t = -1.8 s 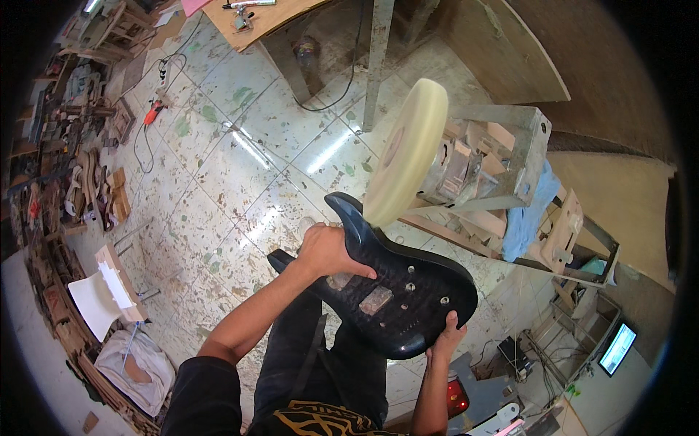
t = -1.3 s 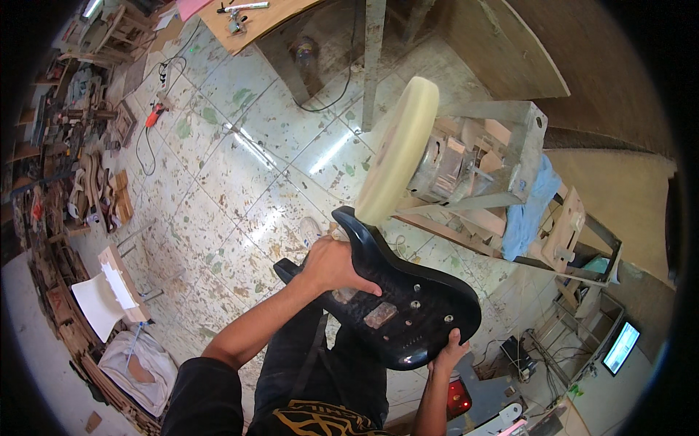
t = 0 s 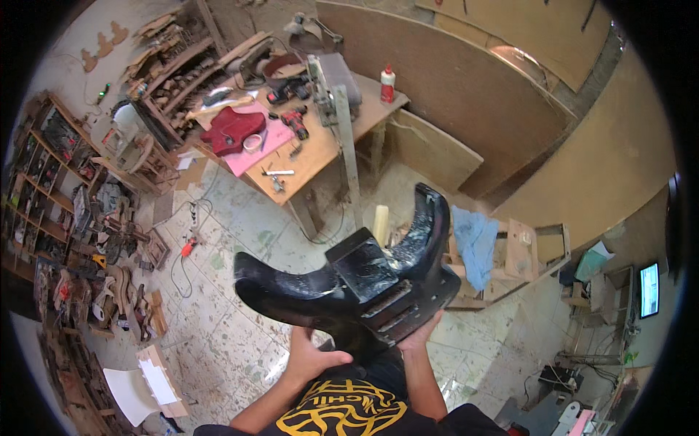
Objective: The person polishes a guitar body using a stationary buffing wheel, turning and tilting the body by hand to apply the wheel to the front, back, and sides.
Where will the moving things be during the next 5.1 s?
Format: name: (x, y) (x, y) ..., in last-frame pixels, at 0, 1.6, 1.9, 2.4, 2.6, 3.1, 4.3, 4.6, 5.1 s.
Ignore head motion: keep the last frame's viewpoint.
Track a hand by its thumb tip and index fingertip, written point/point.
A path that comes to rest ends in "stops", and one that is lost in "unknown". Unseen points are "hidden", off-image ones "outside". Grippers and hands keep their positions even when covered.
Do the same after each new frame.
dark blue-black guitar body: (366, 300) (318, 301) (329, 305) (340, 307) (344, 309) (348, 312) (345, 311) (343, 310) (334, 309)
left hand: (348, 352)/(313, 308) (307, 295)/(306, 287) (318, 294)/(318, 284) (329, 303)/(329, 294) (330, 307)/(332, 296) (335, 310)/(336, 301) (333, 308)/(332, 299) (331, 306)/(330, 296) (321, 303)/(320, 293)

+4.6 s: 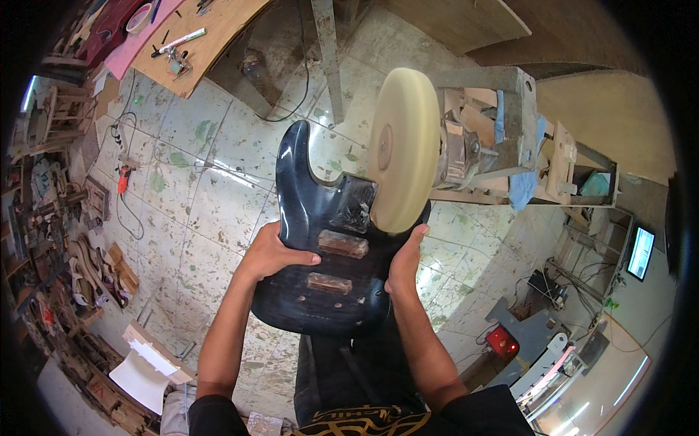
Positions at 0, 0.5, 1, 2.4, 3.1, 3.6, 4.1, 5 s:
dark blue-black guitar body: (336, 256) (322, 257) (309, 265) (299, 281) (288, 288) (307, 294) (323, 274) (347, 263)
left hand: (316, 261)/(311, 235) (300, 264)/(294, 234) (289, 270)/(283, 240) unknown
right hand: (424, 224)/(403, 222) (414, 234)/(395, 228) (406, 244)/(390, 244) (388, 252)/(371, 254) (370, 253)/(354, 245) (392, 268)/(377, 259) (413, 246)/(407, 243) (430, 223)/(408, 218)

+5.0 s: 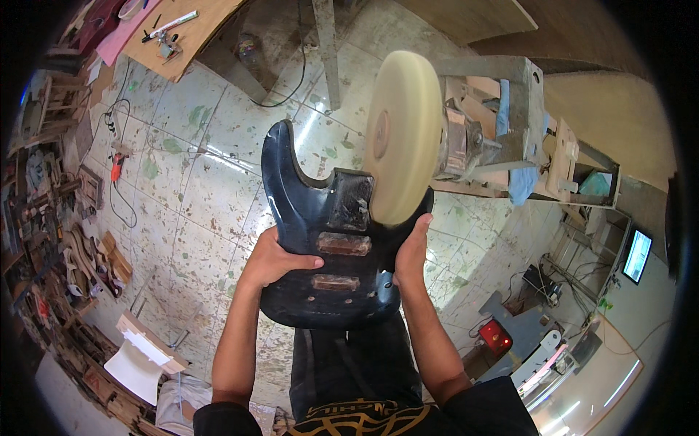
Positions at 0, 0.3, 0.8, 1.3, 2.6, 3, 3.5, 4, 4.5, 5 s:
dark blue-black guitar body: (340, 254) (342, 254) (334, 250) (334, 248) (309, 266) (301, 277) (254, 315) (197, 423) (207, 427) outside
left hand: (321, 264)/(314, 239) (323, 264)/(317, 239) (313, 259)/(307, 234) (314, 255)/(307, 229) (287, 273)/(279, 244) (278, 287)/(272, 258) (242, 338)/(210, 273) (230, 408)/(167, 351) (238, 412)/(172, 390) (211, 425)/(151, 395)

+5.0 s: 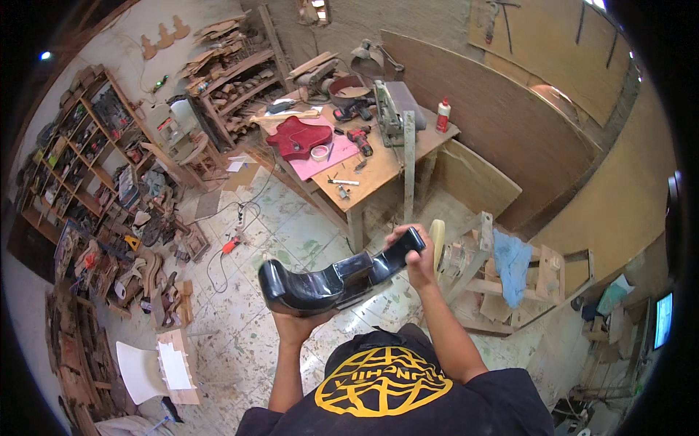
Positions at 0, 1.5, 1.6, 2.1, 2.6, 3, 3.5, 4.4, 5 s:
dark blue-black guitar body: (339, 283) (335, 271) (328, 283) (339, 323) (345, 310) (354, 307) (364, 303) (371, 307) (375, 315)
left hand: (337, 310)/(313, 287) (276, 333)/(294, 310) (265, 323)/(280, 313) (270, 322)/(276, 323) (283, 302)/(283, 307) (297, 299)/(293, 304) (305, 295)/(303, 302) (311, 304)/(310, 311) (317, 320)/(320, 326)
right hand: (415, 256)/(401, 232) (395, 210)/(387, 217) (396, 236)/(388, 241) (436, 319)/(415, 314) (437, 314)/(419, 310) (444, 311)/(426, 308) (452, 303)/(433, 303) (456, 300)/(438, 300) (459, 298)/(443, 300)

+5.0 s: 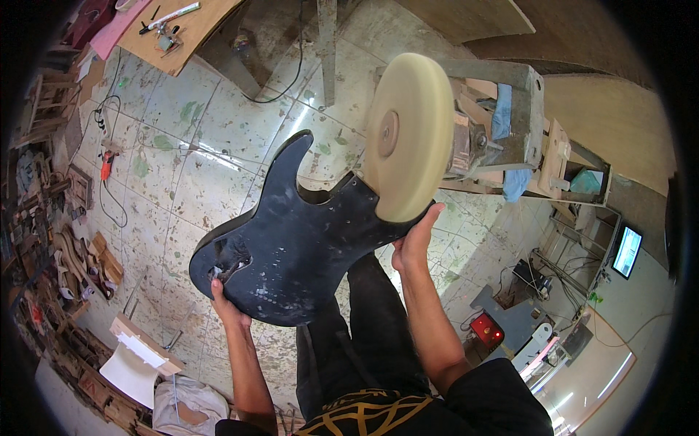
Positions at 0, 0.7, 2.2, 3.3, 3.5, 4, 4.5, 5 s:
dark blue-black guitar body: (295, 246) (293, 251) (267, 241) (262, 249) (252, 256) (253, 275) (205, 332) outside
left hand: (214, 278)/(224, 268) (216, 286)/(227, 274) (185, 268)/(189, 261) (180, 286)/(192, 273) (171, 292)/(181, 280) (180, 313)/(190, 297) (167, 407)/(140, 359) unknown
right hand: (443, 204)/(408, 193) (443, 200)/(411, 192) (431, 206)/(396, 195) (420, 209)/(386, 198) (410, 215)/(375, 205) (394, 224)/(360, 214) (412, 225)/(333, 214) (536, 385)/(401, 395)

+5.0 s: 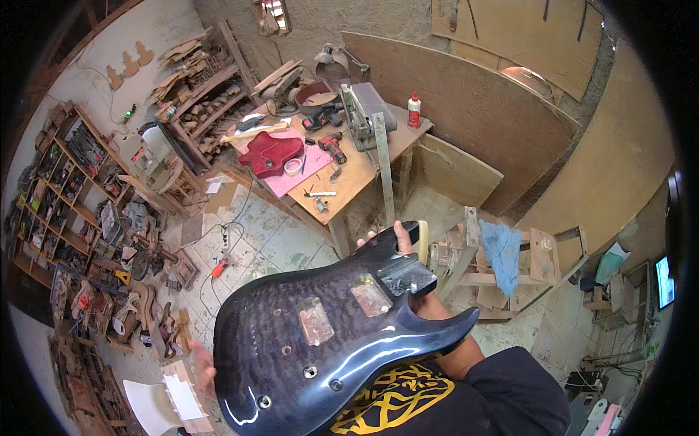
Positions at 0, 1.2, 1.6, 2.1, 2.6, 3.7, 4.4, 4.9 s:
dark blue-black guitar body: (328, 329) (409, 349) (417, 330) (439, 329) (450, 328) (455, 331) (452, 329) (458, 331)
left hand: (212, 399)/(195, 375) (352, 316)/(366, 324) (358, 293)/(378, 308) (383, 290)/(403, 305) (395, 288)/(413, 309) (400, 307)/(416, 306) (394, 305)/(409, 306) (404, 304)/(419, 306)
right hand: (395, 222)/(388, 234) (494, 320)/(482, 324) (498, 316)/(486, 320) (513, 318)/(502, 321) (519, 321)/(509, 324) (539, 343)/(519, 333) (531, 346)/(514, 332) (539, 352)/(520, 336)

